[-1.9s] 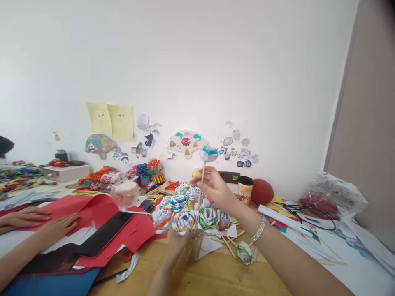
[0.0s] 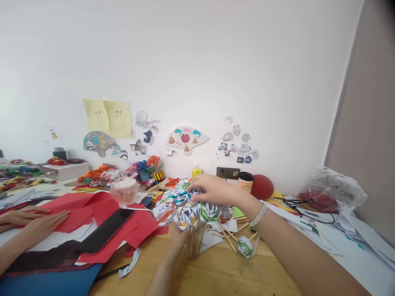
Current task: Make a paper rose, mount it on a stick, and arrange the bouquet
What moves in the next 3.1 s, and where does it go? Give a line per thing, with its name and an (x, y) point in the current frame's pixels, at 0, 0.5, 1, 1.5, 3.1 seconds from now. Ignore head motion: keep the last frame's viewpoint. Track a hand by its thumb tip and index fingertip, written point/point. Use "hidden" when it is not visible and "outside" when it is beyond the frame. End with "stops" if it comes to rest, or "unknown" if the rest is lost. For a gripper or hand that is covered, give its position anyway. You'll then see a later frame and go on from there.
orange and white paper rose on a stick: hidden hidden hidden (333, 227) (205, 215)
right hand: (190, 200)/(186, 195) (221, 201)/(220, 204) unknown

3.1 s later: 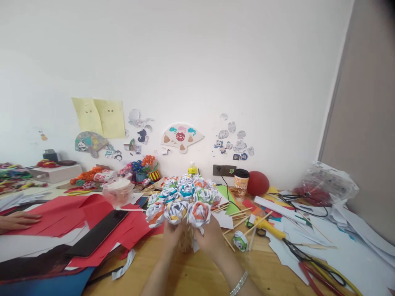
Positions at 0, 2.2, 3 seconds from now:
orange and white paper rose on a stick: (199, 214) (184, 221) (185, 212)
red and white paper rose on a stick: hidden (249, 203) (204, 206)
right hand: (194, 224)/(187, 211) (223, 217)/(216, 220) (193, 222)/(190, 214)

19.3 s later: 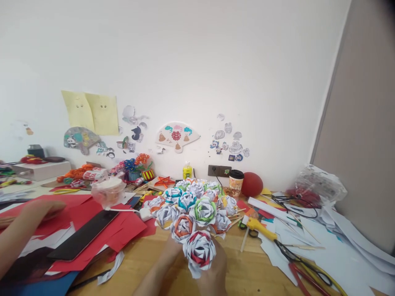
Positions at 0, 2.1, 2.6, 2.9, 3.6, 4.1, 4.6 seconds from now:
bouquet of paper roses: hidden (168, 206) (153, 208) (154, 203) (157, 199) stops
blue and white paper rose on a stick: hidden (175, 193) (163, 195) (161, 190) (161, 188) (168, 190) (164, 190)
orange and white paper rose on a stick: hidden (187, 211) (177, 205) (174, 204) (168, 208) (174, 209) (175, 209)
red and white paper rose on a stick: (200, 250) (206, 208) (195, 202) (188, 198) (184, 199) (192, 204) (191, 203)
right hand: (197, 247)/(195, 240) (176, 214)/(174, 215) (172, 215)/(169, 208) (178, 209)/(172, 214) (172, 213)/(166, 209) (198, 209)/(192, 209) (181, 190)/(178, 191)

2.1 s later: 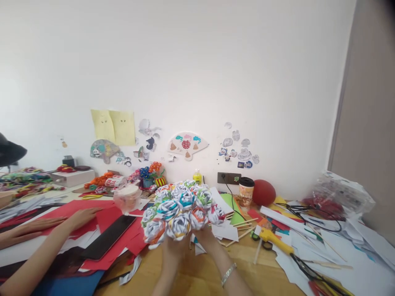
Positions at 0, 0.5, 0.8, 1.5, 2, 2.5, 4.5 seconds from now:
bouquet of paper roses: (180, 212) (166, 214) (167, 208) (170, 205) (173, 206) (172, 207) (168, 205)
blue and white paper rose on a stick: (186, 200) (175, 201) (173, 197) (173, 195) (179, 197) (176, 197) (173, 192)
orange and white paper rose on a stick: (197, 218) (188, 211) (185, 210) (180, 214) (186, 215) (187, 215) (188, 209)
red and white paper rose on a stick: (216, 215) (205, 209) (198, 204) (195, 205) (202, 210) (201, 210) hidden
right hand: (187, 220)/(186, 221) (184, 221)/(181, 214) (189, 216)/(183, 220) (184, 219)/(178, 215) (208, 216)/(203, 216) (192, 197)/(189, 198) (200, 247)/(198, 240)

